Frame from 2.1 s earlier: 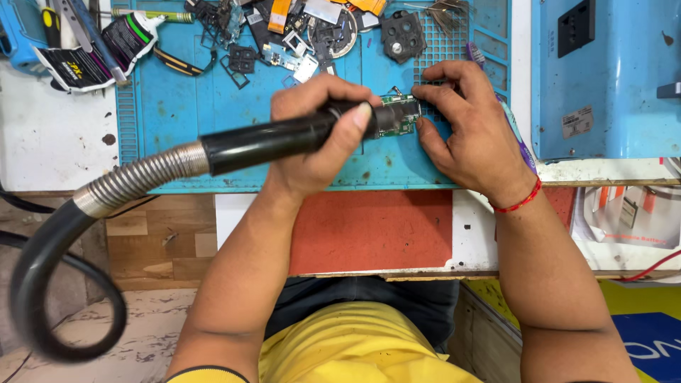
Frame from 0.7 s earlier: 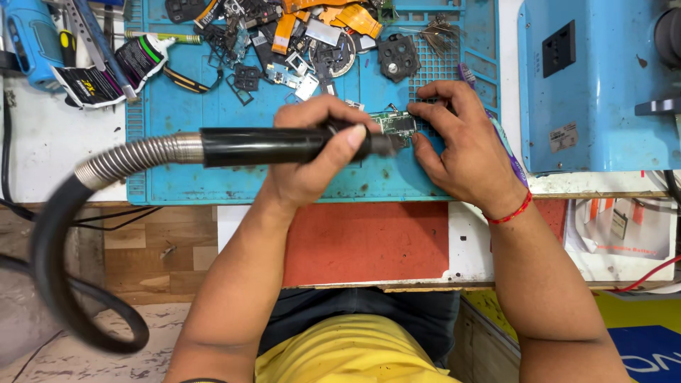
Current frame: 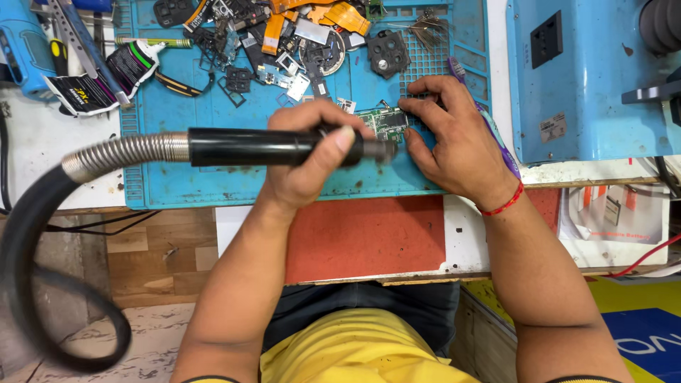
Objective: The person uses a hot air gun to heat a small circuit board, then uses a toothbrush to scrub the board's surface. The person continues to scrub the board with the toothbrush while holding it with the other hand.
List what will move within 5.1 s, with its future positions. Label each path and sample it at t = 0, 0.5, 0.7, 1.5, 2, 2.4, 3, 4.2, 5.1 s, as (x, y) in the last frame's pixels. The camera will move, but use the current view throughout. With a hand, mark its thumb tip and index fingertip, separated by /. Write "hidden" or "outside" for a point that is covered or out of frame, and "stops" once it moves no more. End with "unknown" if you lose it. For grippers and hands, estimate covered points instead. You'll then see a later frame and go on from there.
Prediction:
left hand: (349, 134)/(358, 129) (351, 129)/(355, 129) (343, 120)/(350, 119) (348, 125)/(352, 122) (347, 115)/(347, 109) (341, 117)/(345, 111) (352, 145)/(359, 131) (348, 119)/(350, 112) (342, 126)/(349, 121)

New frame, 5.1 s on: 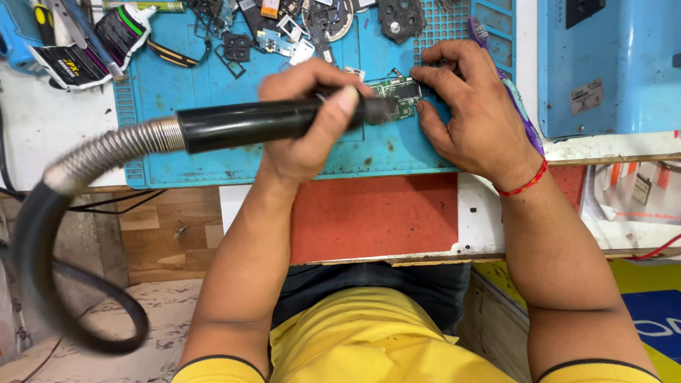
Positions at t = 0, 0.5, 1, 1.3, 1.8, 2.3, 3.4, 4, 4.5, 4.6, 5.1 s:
black hot air gun with hose: (271, 120) (272, 122) (273, 116) (275, 118) (280, 124) (277, 123) (265, 123) (300, 188) outside outside outside
small green circuit board: (394, 99) (396, 96) (394, 103) (397, 102) (397, 102) (396, 102) (368, 105) stops
left hand: (355, 98)/(362, 94) (358, 102)/(364, 93) (344, 78)/(350, 76) (363, 101)/(367, 91) (360, 102)/(365, 96) (352, 82)/(352, 74) (361, 101)/(365, 74) (266, 229)/(261, 200) outside outside (6, 148)/(45, 144)
right hand: (421, 108)/(415, 74) (424, 105)/(419, 75) (422, 107)/(416, 73) (420, 110)/(418, 77) (421, 113)/(416, 79) (423, 107)/(422, 80) (394, 120)/(414, 45) (362, 136)/(363, 105) (364, 127)/(405, 65) (364, 128)/(401, 70) (435, 74)/(453, 43)

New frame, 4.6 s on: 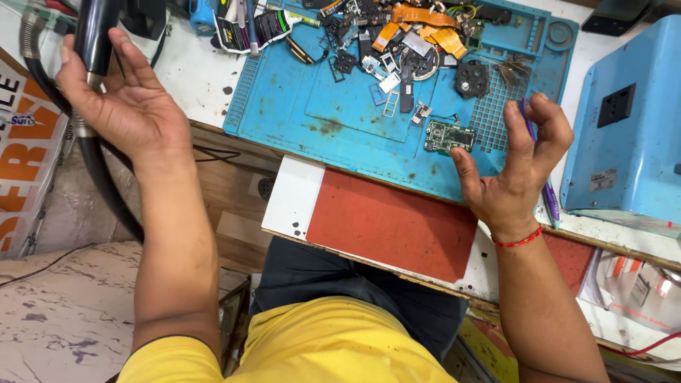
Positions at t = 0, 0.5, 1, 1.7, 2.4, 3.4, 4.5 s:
black hot air gun with hose: (98, 23) (170, 52) stops
small green circuit board: (449, 139) (449, 139) (449, 139) (453, 157) (467, 155) (469, 153) (453, 168)
purple toothbrush: (544, 176) (544, 176) (574, 151) (501, 174) (511, 158) (496, 157) (507, 191)
left hand: (60, 58)/(69, 31) (194, 77)/(212, 84) (454, 160)/(452, 118) (448, 175)/(444, 138) (456, 171)/(458, 136) (455, 171)/(463, 129) (409, 96)/(434, 56)
right hand: (456, 150)/(509, 110) (528, 125)/(551, 105) (557, 167)/(570, 147) (481, 216)/(473, 169) (481, 204)/(485, 166) (478, 212)/(484, 173) (481, 218)/(484, 179)

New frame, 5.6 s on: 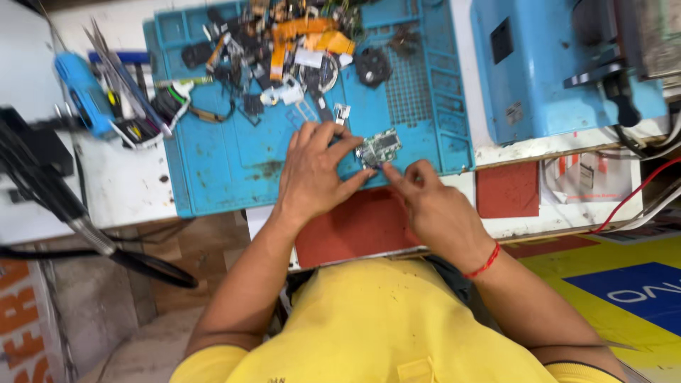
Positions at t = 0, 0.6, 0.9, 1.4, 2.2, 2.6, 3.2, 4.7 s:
purple toothbrush: (389, 182) (387, 182) (405, 156) (410, 154) (389, 182) (401, 160) (415, 154) (395, 171)
right hand: (404, 194)/(390, 165) (402, 190)/(383, 157) (414, 182)/(393, 150) (413, 184)/(400, 149) (408, 192)/(386, 162) (407, 183)/(388, 153) (425, 177)/(409, 142) (416, 173)/(381, 151)

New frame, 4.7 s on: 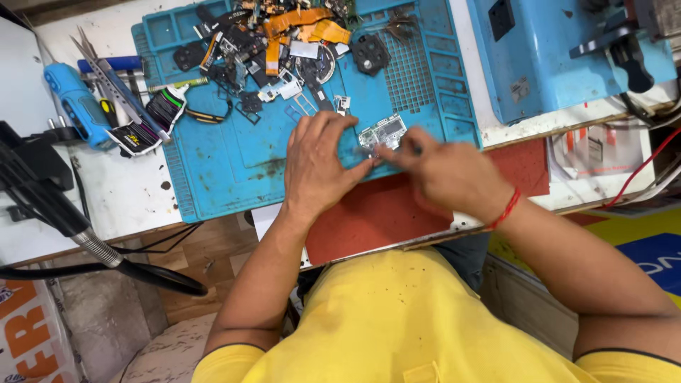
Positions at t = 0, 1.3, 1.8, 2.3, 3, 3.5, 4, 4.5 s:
small green circuit board: (383, 136) (383, 135) (385, 137) (377, 149) (386, 133) stops
purple toothbrush: (399, 162) (396, 169) (397, 172) (402, 173) (423, 133) (414, 145) (399, 169) (404, 161)
left hand: (370, 161)/(353, 119) (373, 163)/(357, 133) (373, 165)/(360, 136) (371, 176)/(357, 145) (378, 161)/(366, 132) (379, 162)/(366, 132) (377, 163)/(363, 132) (377, 164)/(361, 135)
right hand: (421, 162)/(382, 142) (412, 177)/(389, 140) (407, 180)/(388, 149) (414, 187)/(393, 150) (429, 161)/(412, 121) (431, 169)/(406, 130) (420, 176)/(390, 139) (414, 179)/(394, 149)

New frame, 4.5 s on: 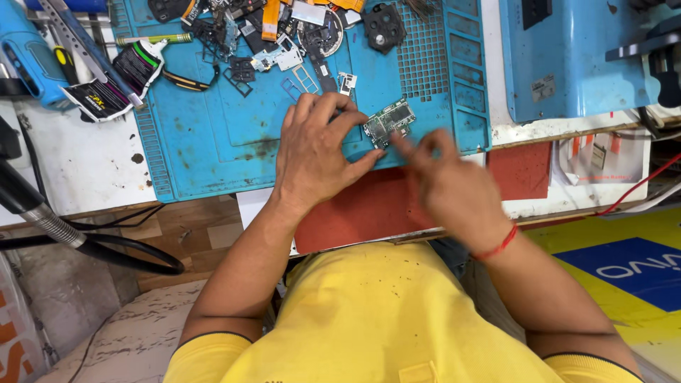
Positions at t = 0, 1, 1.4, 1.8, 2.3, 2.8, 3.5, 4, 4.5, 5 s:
purple toothbrush: (405, 152) (420, 163) (419, 139) (399, 160) (404, 155) (418, 137) (423, 133) (420, 122) (410, 147) (398, 163)
right hand: (414, 172)/(396, 138) (435, 189)/(413, 145) (423, 162)/(408, 116) (413, 172)/(393, 135) (418, 172)/(396, 138) (422, 162)/(404, 126) (425, 159)/(411, 123) (427, 154)/(408, 115) (424, 166)/(402, 129) (414, 170)/(389, 137)

